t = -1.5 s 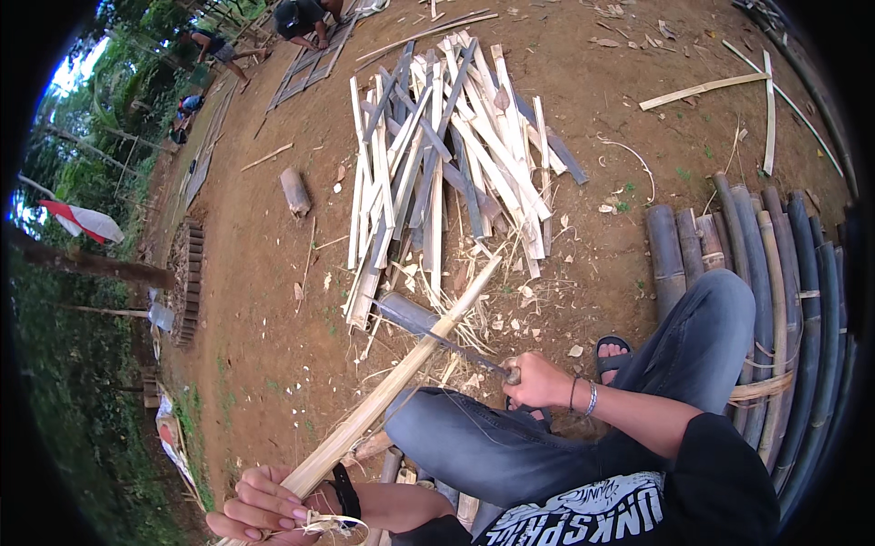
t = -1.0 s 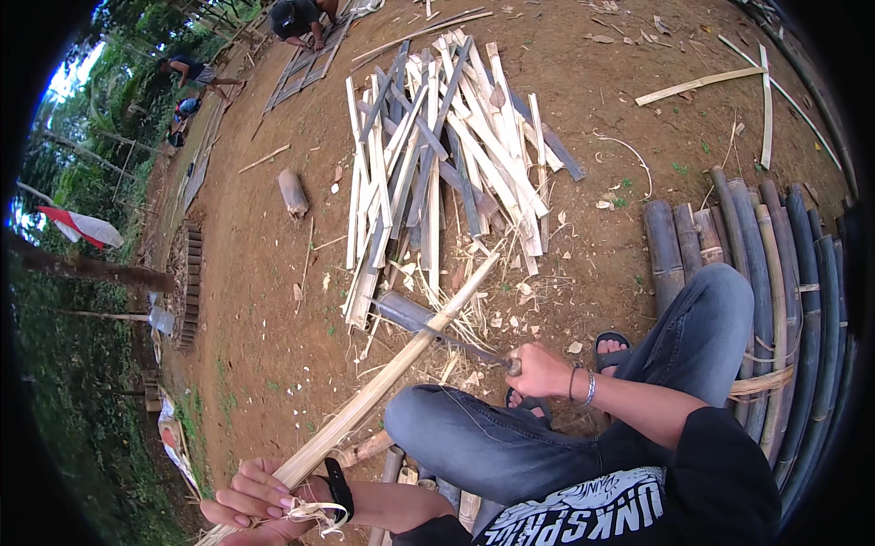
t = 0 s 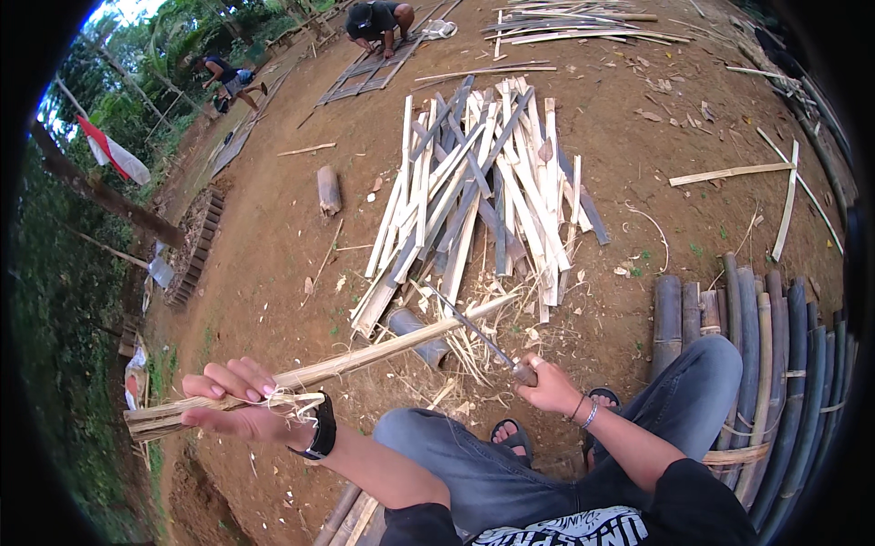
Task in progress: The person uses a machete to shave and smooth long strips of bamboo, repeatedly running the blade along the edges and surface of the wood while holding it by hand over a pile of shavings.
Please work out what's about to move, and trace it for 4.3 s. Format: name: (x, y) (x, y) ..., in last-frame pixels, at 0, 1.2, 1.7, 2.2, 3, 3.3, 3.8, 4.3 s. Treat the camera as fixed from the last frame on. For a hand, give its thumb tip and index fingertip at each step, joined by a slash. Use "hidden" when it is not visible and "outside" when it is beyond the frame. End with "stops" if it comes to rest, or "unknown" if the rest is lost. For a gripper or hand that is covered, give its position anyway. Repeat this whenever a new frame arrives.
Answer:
long bamboo strip: (328, 369) (364, 349) (362, 348) (362, 322) (372, 314) (375, 312) (375, 301) (375, 300)
machete with wooden handle: (481, 336) (495, 342) (461, 348) (491, 342) (500, 317) (504, 314) (497, 327) (510, 323)
left hand: (183, 423)/(217, 393) (171, 407)/(209, 382) (162, 393)/(201, 372) (149, 337)/(192, 329) (146, 321)/(186, 315) (146, 314)/(188, 310) (149, 291)/(187, 294) (148, 290)/(187, 292)
right hand: (516, 385)/(526, 369) (518, 393)/(526, 395) (513, 390)/(521, 393) (514, 384)/(522, 389) (515, 364)/(524, 369) (519, 363)/(526, 368) (519, 369)/(524, 374) (518, 373)/(523, 374)

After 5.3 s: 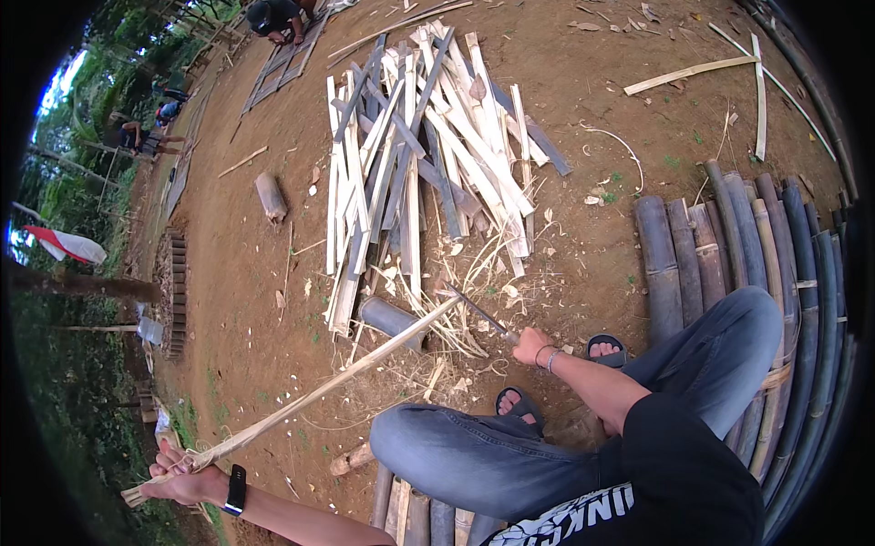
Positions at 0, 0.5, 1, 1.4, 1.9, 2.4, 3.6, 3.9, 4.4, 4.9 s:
long bamboo strip: (308, 399) (298, 400) (263, 415) (132, 405) (312, 168) (367, 113) (459, 67) (472, 64) (464, 62) (401, 103)
machete with wooden handle: (484, 315) (486, 322) (484, 320) (443, 235) (421, 177) (420, 91) (508, 85) (511, 92) (516, 133) (482, 165)
right hand: (512, 355)/(519, 351) (519, 357)/(524, 355) (516, 354)/(528, 351) (462, 330)/(495, 309) (455, 275)/(474, 246) (469, 238)/(497, 223) (503, 168)/(519, 166) (517, 167)/(524, 166) (519, 203)/(527, 198) (491, 231)/(502, 226)

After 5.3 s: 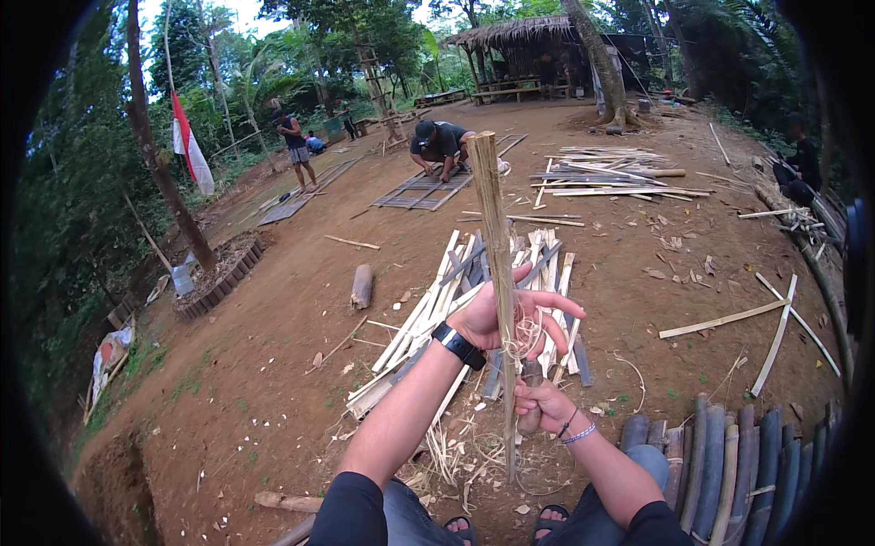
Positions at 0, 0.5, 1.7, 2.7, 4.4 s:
long bamboo strip: (505, 300) (497, 298) (529, 297) (547, 290) (551, 296)
machete with wooden handle: (529, 352) (526, 335) (589, 319) (581, 312) (568, 319)
left hand: (527, 260)/(575, 310) (518, 227)/(515, 209) (539, 283)/(532, 260) (550, 304)/(545, 290) (546, 293)/(538, 302)
right hand: (516, 388)/(523, 387) (513, 390)/(523, 391) (529, 368)/(536, 373) (537, 370)/(549, 371) (544, 374)/(554, 375)

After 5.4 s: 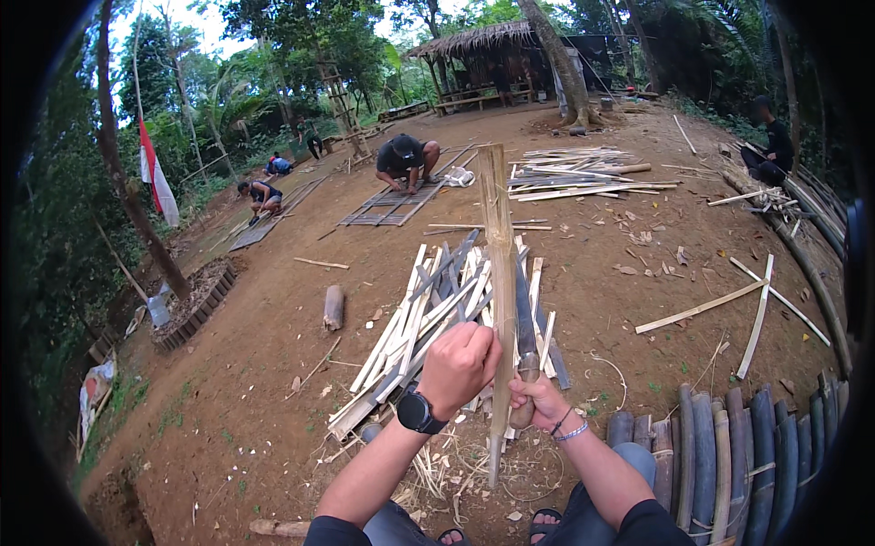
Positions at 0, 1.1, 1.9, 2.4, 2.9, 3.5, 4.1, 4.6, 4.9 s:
long bamboo strip: (505, 307) (507, 311) (471, 311) (462, 311) (488, 307) (426, 300) (491, 279) (493, 305) (423, 318)
machete with wooden handle: (525, 328) (527, 327) (500, 344) (494, 337) (520, 331) (492, 328) (516, 295) (498, 324) (502, 317)
left hand: (494, 337)/(482, 349) (444, 497)/(445, 490) (473, 346)/(467, 329) (451, 333)/(450, 334) (300, 344)/(300, 335) (445, 290)/(445, 289) (455, 327)/(436, 276) (485, 348)/(482, 339) (433, 320)/(428, 301)
right hand: (508, 385)/(519, 385) (511, 375)/(519, 380) (488, 383)/(496, 390) (485, 384)/(491, 394) (502, 371)/(506, 388) (470, 379)/(477, 392) (510, 333)/(504, 348) (518, 373)/(513, 379) (482, 378)/(495, 389)

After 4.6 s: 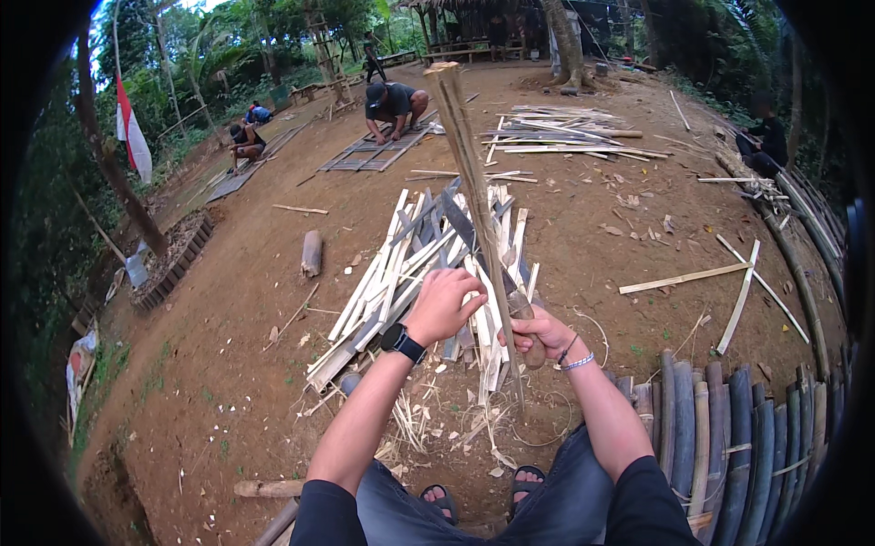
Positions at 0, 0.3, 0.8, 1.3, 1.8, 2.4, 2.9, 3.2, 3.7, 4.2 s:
long bamboo strip: (488, 246) (416, 254) (375, 311) (403, 341) (410, 343) (421, 346) (431, 347) (429, 348) (433, 350) (436, 350)
machete with wooden handle: (492, 266) (497, 259) (518, 336) (480, 421) (482, 408) (501, 400) (521, 388) (504, 384) (486, 382) (525, 387)
left hand: (479, 291)/(475, 281) (432, 251)/(424, 233) (322, 279)/(354, 305) (343, 335)/(381, 337) (345, 339)/(385, 340) (357, 339)/(395, 338) (352, 333)/(385, 336) stops
right hand: (511, 319)/(505, 326) (474, 323)/(488, 335) (522, 416)/(540, 412) (481, 486)/(500, 490) (483, 475)/(503, 482) (494, 456)/(500, 464) (500, 440)/(504, 447) (491, 444)/(496, 447) (494, 443)/(500, 449) (509, 437)/(514, 447)

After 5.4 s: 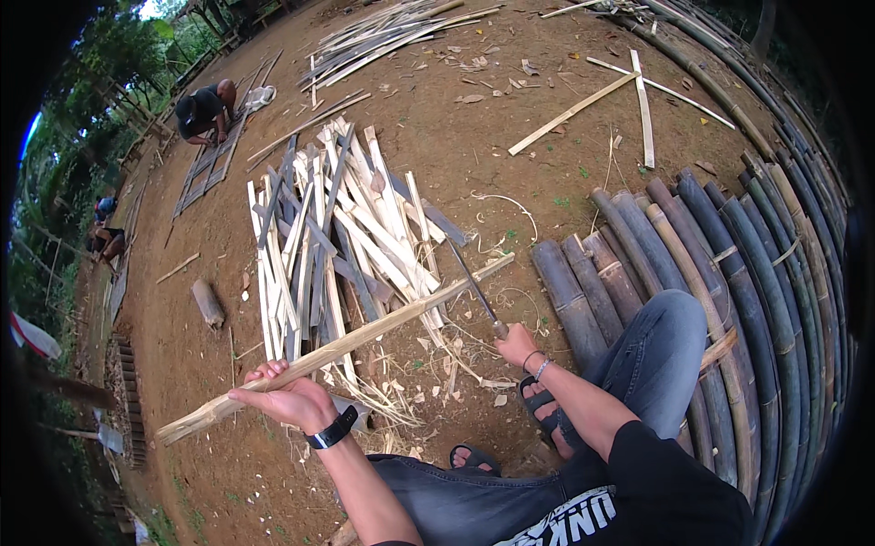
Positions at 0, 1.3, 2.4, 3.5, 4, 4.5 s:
long bamboo strip: (344, 345) (338, 346) (331, 366) stops
machete with wooden handle: (477, 291) (436, 316) (449, 307) (453, 316) (467, 300) (479, 294)
left hand: (228, 398)/(258, 378) (235, 391)/(258, 377) (230, 396)/(283, 402) (233, 406)/(283, 410) (238, 409)/(291, 411) (242, 408)/(294, 412)
right hand: (495, 344)/(499, 344) (475, 359)/(481, 359) (478, 345)/(500, 357) (484, 338)/(507, 362) (493, 331)/(517, 359) (500, 324)/(522, 351)

